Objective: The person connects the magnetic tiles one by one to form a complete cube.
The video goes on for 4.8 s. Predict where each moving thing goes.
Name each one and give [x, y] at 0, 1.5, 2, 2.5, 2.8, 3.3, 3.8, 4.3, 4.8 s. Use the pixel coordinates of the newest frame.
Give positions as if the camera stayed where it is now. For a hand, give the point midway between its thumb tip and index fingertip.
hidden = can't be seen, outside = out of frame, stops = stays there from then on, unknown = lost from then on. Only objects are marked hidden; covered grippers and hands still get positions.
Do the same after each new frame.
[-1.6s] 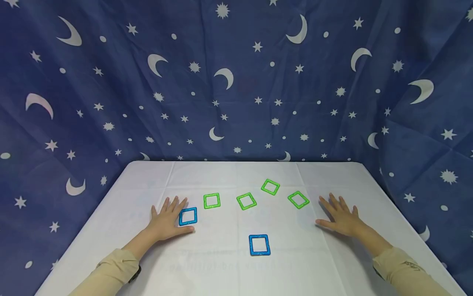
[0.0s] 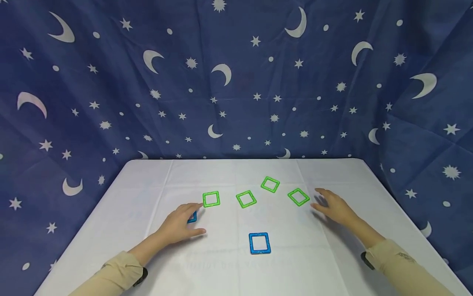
green square magnetic tile: [299, 197] [299, 197] [298, 197] [299, 197] [299, 196] [298, 196] [290, 196] [282, 202] [277, 221]
left hand: [203, 217] [239, 226] [251, 241] stops
right hand: [313, 197] [299, 196] [297, 195] [298, 196] [298, 196] [297, 196] [287, 196] [280, 204] [275, 220]

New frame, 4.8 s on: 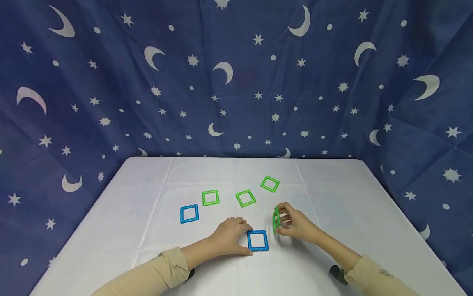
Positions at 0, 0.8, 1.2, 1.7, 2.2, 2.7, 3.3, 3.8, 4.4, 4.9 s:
green square magnetic tile: [276, 220] [270, 233] stops
left hand: [251, 242] [252, 242] [252, 242] [252, 242] [251, 233] [246, 214] [247, 202] stops
right hand: [274, 220] [269, 234] [267, 235] [267, 234] stops

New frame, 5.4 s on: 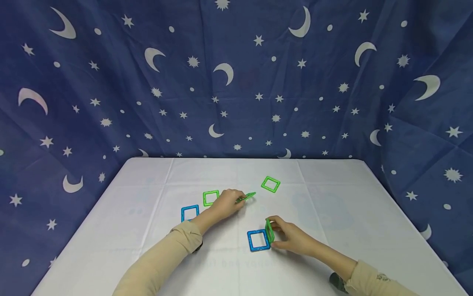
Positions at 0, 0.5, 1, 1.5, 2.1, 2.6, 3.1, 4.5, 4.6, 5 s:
green square magnetic tile: [270, 232] [270, 232] [270, 232] [269, 232] [269, 232] [269, 232] [268, 233] [263, 228] [262, 228] [257, 226]
green square magnetic tile: [246, 197] [244, 196] [247, 203] [250, 210] [254, 221] [256, 225] [257, 225] [249, 227] [248, 227] [245, 233]
left hand: [245, 200] [239, 195] [242, 201] [244, 207] [248, 217] [251, 224] [250, 230] [247, 230] [246, 232] [241, 237]

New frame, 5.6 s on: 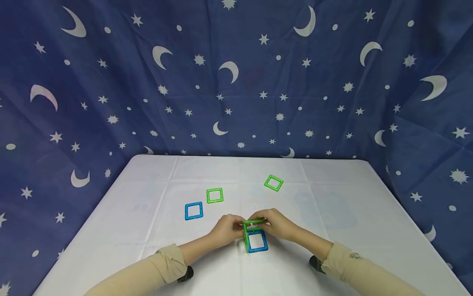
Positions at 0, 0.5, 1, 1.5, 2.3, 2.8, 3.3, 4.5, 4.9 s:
blue square magnetic tile: [256, 241] [255, 240] [252, 237] [251, 237] [251, 237] [251, 236] [246, 239] stops
green square magnetic tile: [254, 226] [249, 224] [245, 222] stops
green square magnetic tile: [246, 237] [245, 237] [242, 236] [241, 235] [241, 234] [240, 233] [235, 232] stops
left hand: [247, 230] [244, 232] [241, 230] [240, 229] [240, 227] [238, 225] stops
right hand: [253, 224] [256, 220] [264, 208] [269, 194] [272, 181] [272, 184] [271, 184] [269, 188] [268, 188]

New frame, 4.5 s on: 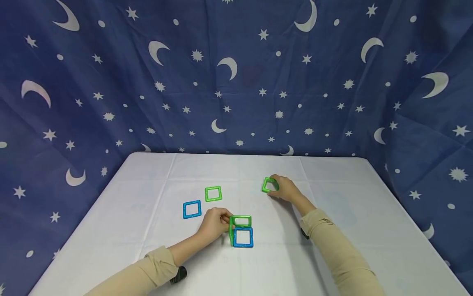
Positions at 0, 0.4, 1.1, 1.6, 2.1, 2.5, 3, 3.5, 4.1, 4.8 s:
green square magnetic tile: [271, 185] [270, 186] [267, 187] [264, 190] [263, 200] [260, 209] [255, 220] [253, 226] stops
right hand: [268, 186] [267, 187] [264, 188] [261, 190] [260, 199] [258, 209] [253, 221] [250, 227] [250, 228] [249, 223]

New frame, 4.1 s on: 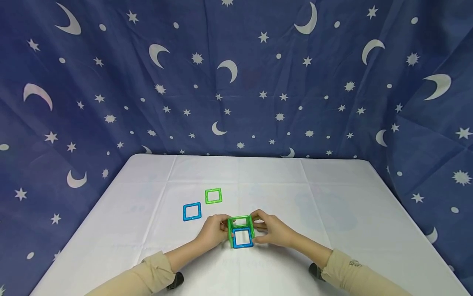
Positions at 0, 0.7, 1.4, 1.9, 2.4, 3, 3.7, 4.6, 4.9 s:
green square magnetic tile: [239, 222] [239, 223] [241, 226] [240, 226] [237, 231] stops
green square magnetic tile: [231, 234] [235, 239] [234, 240] [235, 240] [246, 243] stops
green square magnetic tile: [252, 229] [252, 227] [253, 232] [254, 231] [248, 221] stops
left hand: [232, 228] [235, 234] [234, 234] [233, 237] [232, 238] [236, 225] [234, 225] [241, 229] [241, 229]

